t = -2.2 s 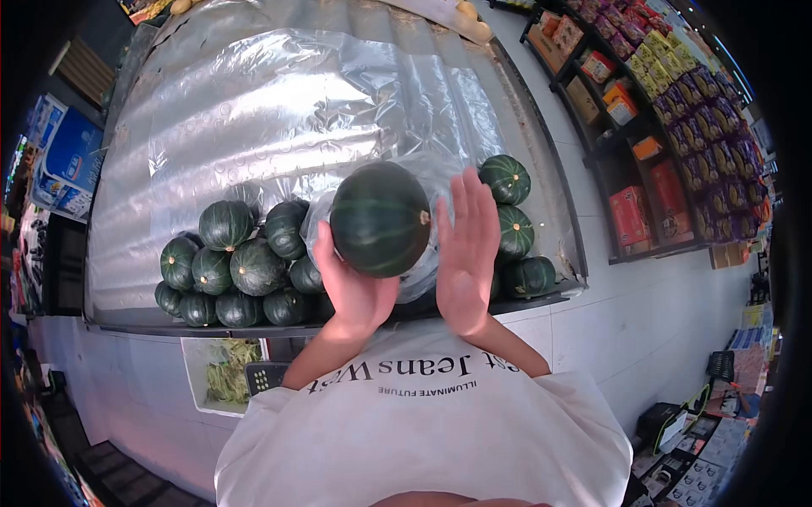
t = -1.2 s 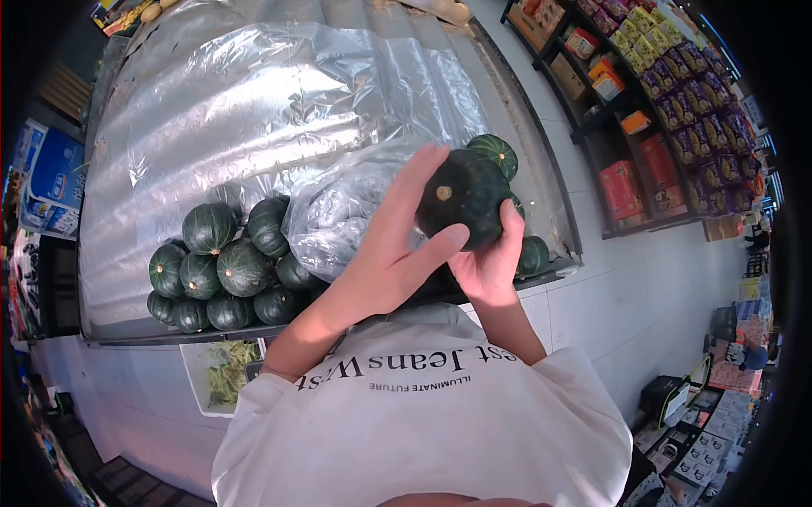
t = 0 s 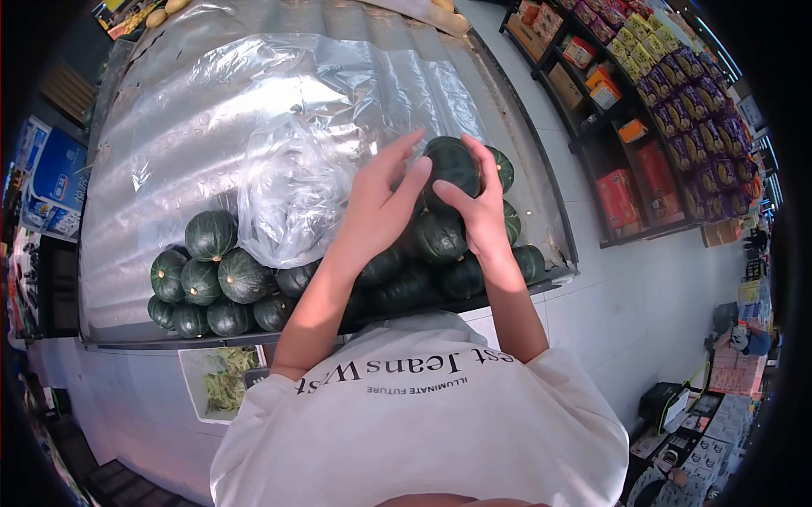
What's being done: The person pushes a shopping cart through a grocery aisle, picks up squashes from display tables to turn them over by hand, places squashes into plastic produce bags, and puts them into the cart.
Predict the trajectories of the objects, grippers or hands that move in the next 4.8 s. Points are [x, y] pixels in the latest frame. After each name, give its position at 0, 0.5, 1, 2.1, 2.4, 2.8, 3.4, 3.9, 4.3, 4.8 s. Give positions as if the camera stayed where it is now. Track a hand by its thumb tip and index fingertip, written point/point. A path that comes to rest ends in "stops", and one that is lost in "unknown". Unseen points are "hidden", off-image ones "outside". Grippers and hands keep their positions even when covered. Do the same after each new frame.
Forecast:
clear plastic produce bag: [294, 196] [294, 196] [294, 196] [307, 152] [353, 193] [328, 306] [376, 433] [375, 460] [351, 497] [316, 481]
left hand: [425, 165]/[419, 140] [433, 119]/[442, 141] [446, 151]/[431, 136] [322, 205]/[321, 192] [405, 279]/[406, 264] [397, 335]/[361, 294] [369, 438]/[337, 434] [368, 459]/[338, 462] [340, 487]/[318, 500] [356, 477]/[338, 472]
right hand: [436, 186]/[459, 138] [426, 181]/[450, 131] [441, 174]/[458, 127] [418, 230]/[441, 156] [421, 249]/[405, 223] [429, 320]/[402, 305] [431, 415]/[419, 427] [416, 450]/[409, 458] [376, 498]/[374, 503] [327, 468]/[322, 468]

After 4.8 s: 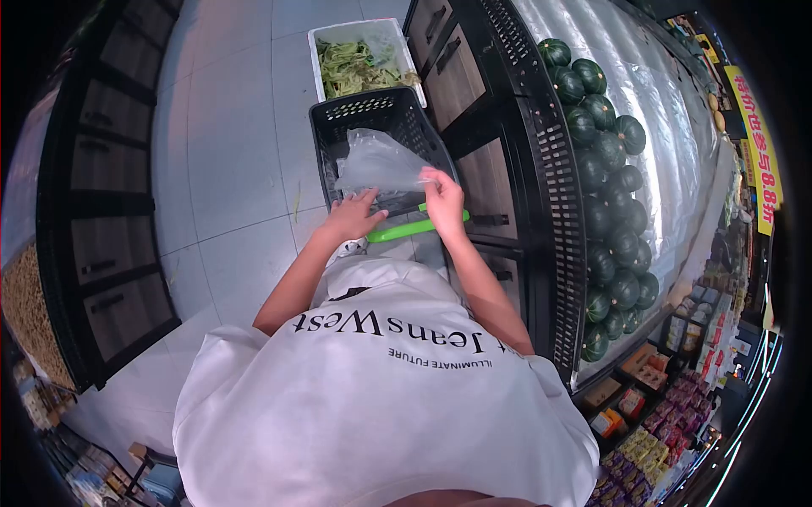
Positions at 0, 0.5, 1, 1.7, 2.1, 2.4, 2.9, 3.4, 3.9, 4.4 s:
clear plastic produce bag: [378, 162] [374, 145] [395, 161] [409, 256] [392, 286] [390, 278] [387, 274] [388, 276] [379, 285] [390, 314]
black shopping cart with green handle: [377, 155] [382, 159] [383, 163] [395, 204] [378, 220] [375, 221] [378, 224] [388, 241] [400, 271] [412, 297]
left hand: [386, 215]/[372, 190] [402, 243]/[400, 232] [388, 249]/[386, 243] [320, 277]/[317, 266] [280, 261]/[286, 256] [277, 252]/[287, 248] [276, 259]/[283, 256] [285, 227]/[291, 233] [362, 195]/[370, 196] [413, 230]/[419, 231]
right hand: [425, 182]/[420, 175] [404, 205]/[410, 208] [402, 213]/[407, 218] [342, 284]/[349, 294] [299, 289]/[303, 291] [301, 281]/[304, 285] [304, 283]/[307, 285] [296, 270]/[300, 270] [314, 229]/[323, 236] [359, 247]/[366, 254]

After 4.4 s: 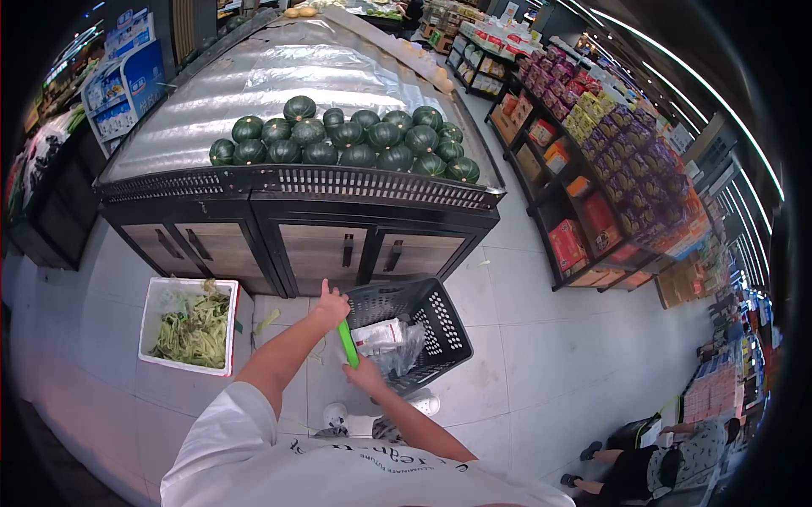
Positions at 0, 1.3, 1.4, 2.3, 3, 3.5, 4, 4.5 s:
clear plastic produce bag: [406, 349] [539, 284] [543, 277] [547, 215] [540, 183] [534, 165] [519, 143] [507, 123]
black shopping cart with green handle: [403, 333] [537, 280] [540, 274] [545, 219] [535, 180] [531, 162] [515, 140] [504, 122]
left hand: [337, 315]/[339, 311] [500, 284]/[499, 280] [507, 283]/[505, 278] [552, 246]/[545, 246] [540, 200]/[532, 197] [529, 177]/[522, 174] [514, 155]/[509, 153] [505, 133]/[500, 131]
right hand: [341, 363]/[349, 360] [522, 310]/[521, 305] [530, 306]/[529, 301] [567, 260]/[562, 261] [551, 208]/[549, 208] [544, 183]/[540, 183] [529, 160]/[527, 162] [517, 139]/[517, 141]

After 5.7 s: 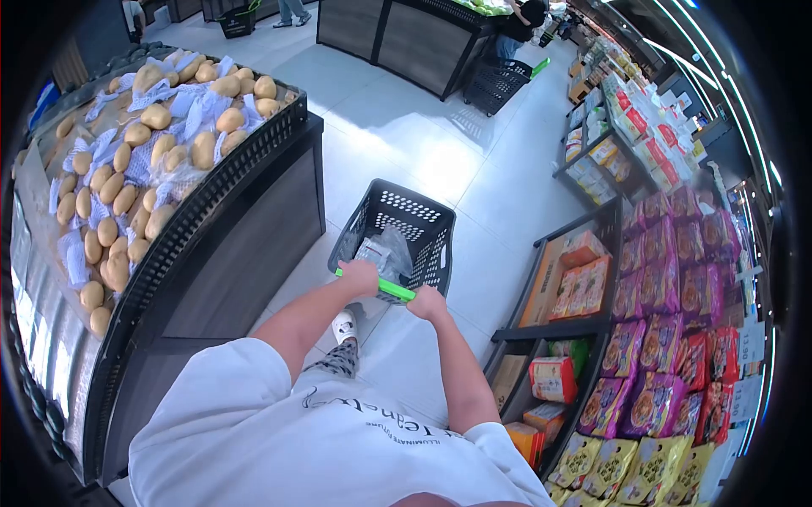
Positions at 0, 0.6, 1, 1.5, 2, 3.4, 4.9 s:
clear plastic produce bag: [395, 250] [394, 171] [388, 131] [368, 104] [332, 85] [287, 55] [269, 58]
black shopping cart with green handle: [396, 238] [399, 164] [391, 125] [367, 98] [334, 81] [283, 54] [267, 56]
left hand: [368, 290]/[366, 279] [405, 210]/[401, 209] [408, 163]/[404, 165] [390, 122]/[385, 126] [363, 98]/[359, 103] [298, 64]/[296, 69] [287, 62]/[285, 67]
right hand: [411, 302]/[412, 299] [443, 214]/[442, 214] [441, 157]/[438, 158] [414, 114]/[412, 116] [385, 91]/[385, 93] [316, 56]/[312, 61] [303, 53]/[300, 58]

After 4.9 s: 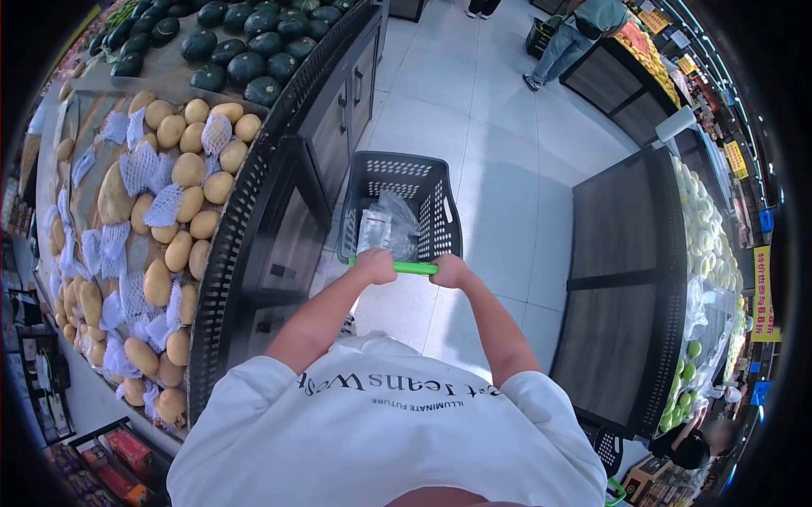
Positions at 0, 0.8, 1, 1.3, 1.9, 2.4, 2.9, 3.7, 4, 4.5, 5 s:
clear plastic produce bag: [398, 218] [397, 202] [396, 198] [397, 190] [390, 169] [388, 145] [401, 118] [431, 90] stops
black shopping cart with green handle: [400, 209] [400, 196] [401, 193] [401, 186] [399, 169] [400, 151] [405, 126] [418, 103] [419, 100] stops
left hand: [387, 272]/[386, 269] [387, 256]/[384, 253] [388, 252]/[385, 248] [388, 242]/[385, 240] [385, 220]/[384, 220] [387, 197]/[386, 198] [396, 162]/[397, 163] [402, 130]/[403, 130] [400, 127]/[402, 126] [398, 118]/[400, 117] [398, 118]/[400, 116]
right hand: [436, 278]/[431, 271] [435, 262]/[431, 256] [435, 258]/[430, 251] [435, 251]/[430, 243] [432, 230]/[430, 229] [432, 210]/[428, 207] [437, 175]/[439, 177] [434, 139]/[434, 144] [432, 134]/[433, 139] [431, 132]/[426, 135] [430, 131]/[428, 133]

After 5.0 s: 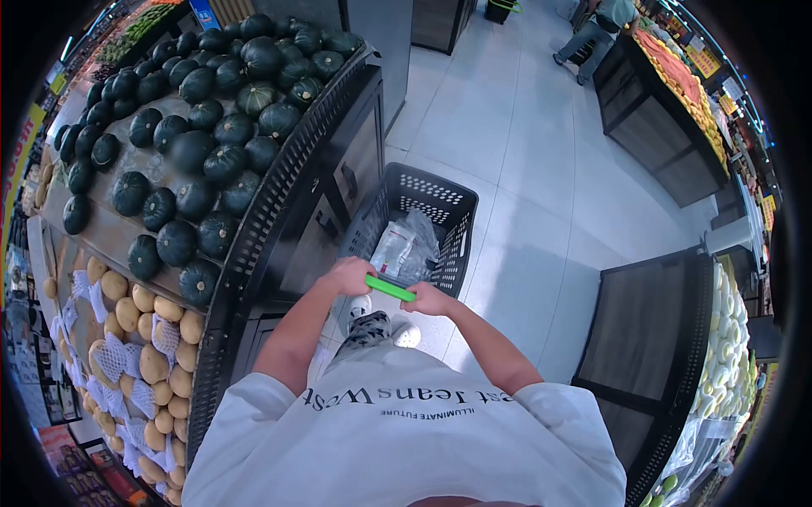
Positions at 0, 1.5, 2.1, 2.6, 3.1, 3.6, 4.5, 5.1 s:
clear plastic produce bag: [421, 234] [440, 134] [450, 140] [442, 160] [430, 206] [426, 194] [464, 152] [360, 188]
black shopping cart with green handle: [411, 228] [432, 178] [433, 196] [425, 211] stops
left hand: [367, 289]/[372, 280] [379, 207]/[390, 198] [382, 218]/[390, 211] [442, 184]/[440, 182] [440, 229]/[437, 235] [425, 219]/[419, 230] [469, 187]/[463, 182] [353, 221]/[352, 222]
right hand: [406, 309]/[405, 306] [407, 243]/[411, 241] [423, 231]/[420, 236] [423, 214]/[426, 212] [432, 224]/[435, 224] [433, 214]/[434, 216] [463, 192]/[454, 196] [397, 202]/[387, 186]

